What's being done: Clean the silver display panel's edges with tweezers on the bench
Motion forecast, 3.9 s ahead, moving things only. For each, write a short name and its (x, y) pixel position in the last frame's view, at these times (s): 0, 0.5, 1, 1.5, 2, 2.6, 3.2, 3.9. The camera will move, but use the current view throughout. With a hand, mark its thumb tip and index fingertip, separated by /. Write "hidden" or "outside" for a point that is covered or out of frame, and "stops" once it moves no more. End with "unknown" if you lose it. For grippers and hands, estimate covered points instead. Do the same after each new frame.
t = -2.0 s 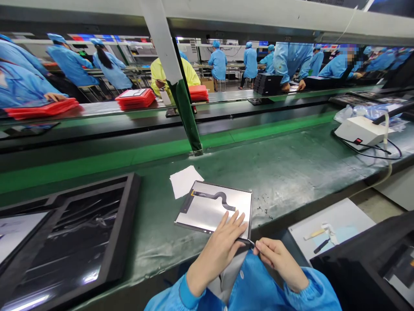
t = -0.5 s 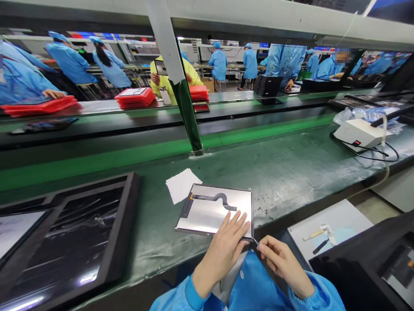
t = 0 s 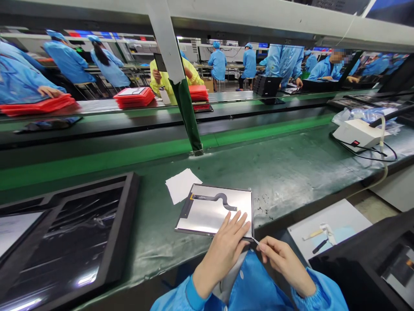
metal tweezers: (260, 245) (261, 246) (262, 245) (264, 245) (267, 244) (276, 243) (286, 241) (304, 237)
left hand: (243, 237)/(254, 223) (244, 236)/(253, 222) (245, 234)/(254, 221) (245, 234)/(254, 220) (240, 234)/(253, 218) (234, 237)/(246, 207) (234, 236)/(248, 212) (234, 236)/(248, 212)
right hand: (258, 241)/(259, 255) (261, 240)/(258, 256) (262, 239)/(259, 255) (265, 238)/(260, 254) (268, 237)/(263, 253) (276, 235)/(270, 251) (286, 231)/(278, 247) (302, 224)/(294, 237)

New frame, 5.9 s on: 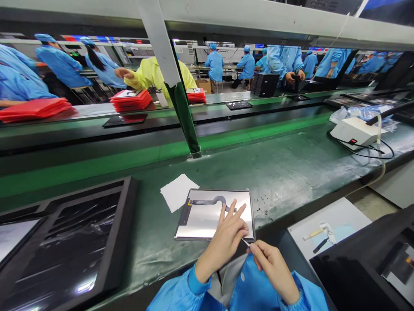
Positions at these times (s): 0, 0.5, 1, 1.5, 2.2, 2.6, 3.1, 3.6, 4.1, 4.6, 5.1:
metal tweezers: (250, 248) (250, 253) (250, 247) (250, 245) (258, 244) (256, 241) (270, 240) (282, 230) (283, 228) (286, 228) hidden
left hand: (240, 227)/(244, 236) (239, 234)/(245, 242) (236, 233)/(243, 240) (230, 234)/(239, 217) (235, 243)/(239, 220) (248, 232)/(247, 230) (245, 204)/(246, 212) (254, 199)/(258, 202) (256, 207)/(261, 199) (262, 207)/(269, 200) (256, 215)/(265, 197)
right hand: (248, 243)/(250, 259) (249, 242)/(245, 259) (252, 240)/(248, 253) (253, 239)/(247, 253) (259, 236)/(254, 250) (259, 238)/(256, 249) (274, 240)/(268, 250) (283, 230)/(279, 235) (284, 229)/(281, 235) (288, 228)/(283, 233) (276, 200)/(268, 193)

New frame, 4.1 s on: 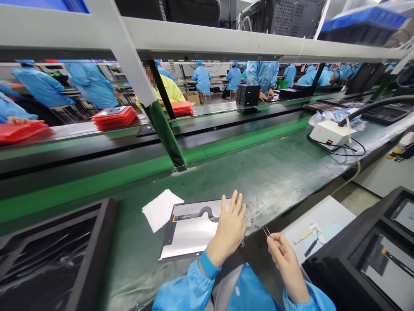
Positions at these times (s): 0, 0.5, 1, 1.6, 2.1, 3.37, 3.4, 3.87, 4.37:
metal tweezers: (269, 236) (272, 235) hidden hidden hidden hidden hidden hidden (272, 272)
small black scraps: (250, 217) (250, 217) (250, 217) (250, 217) (250, 218) (255, 243) (255, 244) (249, 248) (258, 258)
left hand: (243, 217)/(248, 208) (248, 216)/(255, 208) (242, 225)/(249, 205) (238, 239)/(251, 242) (249, 244)/(256, 242) (255, 233)/(260, 225) (255, 233)/(260, 225) (252, 238)/(259, 231) (253, 238)/(269, 240)
right hand: (268, 237)/(268, 243) (272, 235)/(271, 241) (261, 207)/(254, 200) (248, 211)/(236, 207) (256, 209)/(247, 202) (261, 244)/(248, 234) (262, 243)/(248, 233) (263, 250)/(253, 240) (270, 255)/(262, 257)

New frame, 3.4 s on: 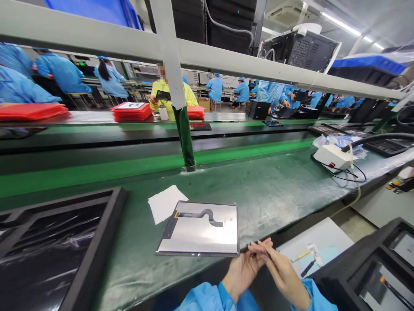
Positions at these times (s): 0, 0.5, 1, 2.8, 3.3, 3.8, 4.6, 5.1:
silver display panel: (202, 228) (202, 228) (202, 228) hidden (208, 230) (208, 230) (203, 229) (199, 238)
metal tweezers: hidden hidden (269, 285) hidden hidden hidden (258, 249) (253, 258)
white wiping cloths: (166, 204) (166, 204) (166, 204) (166, 204) (168, 203) (167, 195) (165, 183) (165, 183)
small black scraps: (254, 254) (246, 258) (257, 269) hidden hidden hidden hidden hidden
left hand: (254, 243)/(261, 236) (251, 248)/(259, 241) (253, 247)/(269, 252) unknown
right hand: (263, 253)/(251, 240) (264, 260)/(254, 249) (268, 267)/(260, 269) unknown

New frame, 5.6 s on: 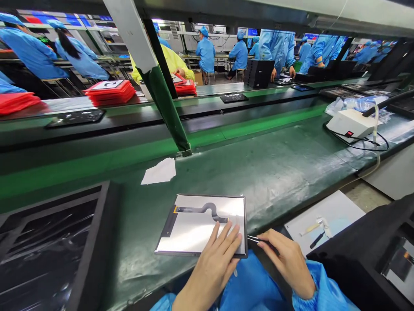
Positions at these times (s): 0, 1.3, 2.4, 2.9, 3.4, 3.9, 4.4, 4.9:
metal tweezers: (260, 240) (259, 294) (261, 246) stops
left hand: (232, 252)/(245, 234) (247, 300)/(249, 302) (237, 250)/(249, 235) (237, 250)/(248, 236) (237, 250)/(247, 237) (237, 250)/(247, 237) (233, 253)/(252, 245) (238, 249)/(248, 230)
right hand: (262, 241)/(257, 242) (257, 294)/(258, 305) (265, 246)/(258, 246) (263, 245)/(257, 249) (259, 242)/(263, 256) (259, 244)/(265, 257) (258, 245)/(260, 250) (256, 240)/(263, 256)

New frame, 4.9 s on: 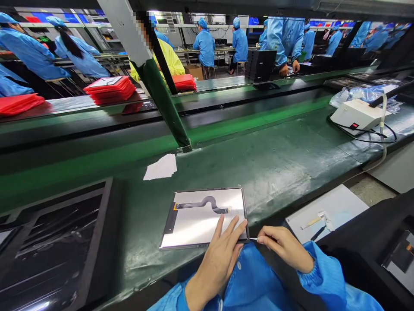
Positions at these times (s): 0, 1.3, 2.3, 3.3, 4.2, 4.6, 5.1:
left hand: (238, 241)/(247, 223) (238, 242)/(244, 220) (233, 243)/(251, 239) (235, 242)/(247, 234) (237, 241)/(243, 220) stops
right hand: (256, 233)/(263, 249) (259, 239)/(257, 242) (255, 235)/(262, 247) (256, 232)/(260, 246) (256, 236)/(264, 250) (256, 239)/(261, 250) (258, 237)/(259, 246)

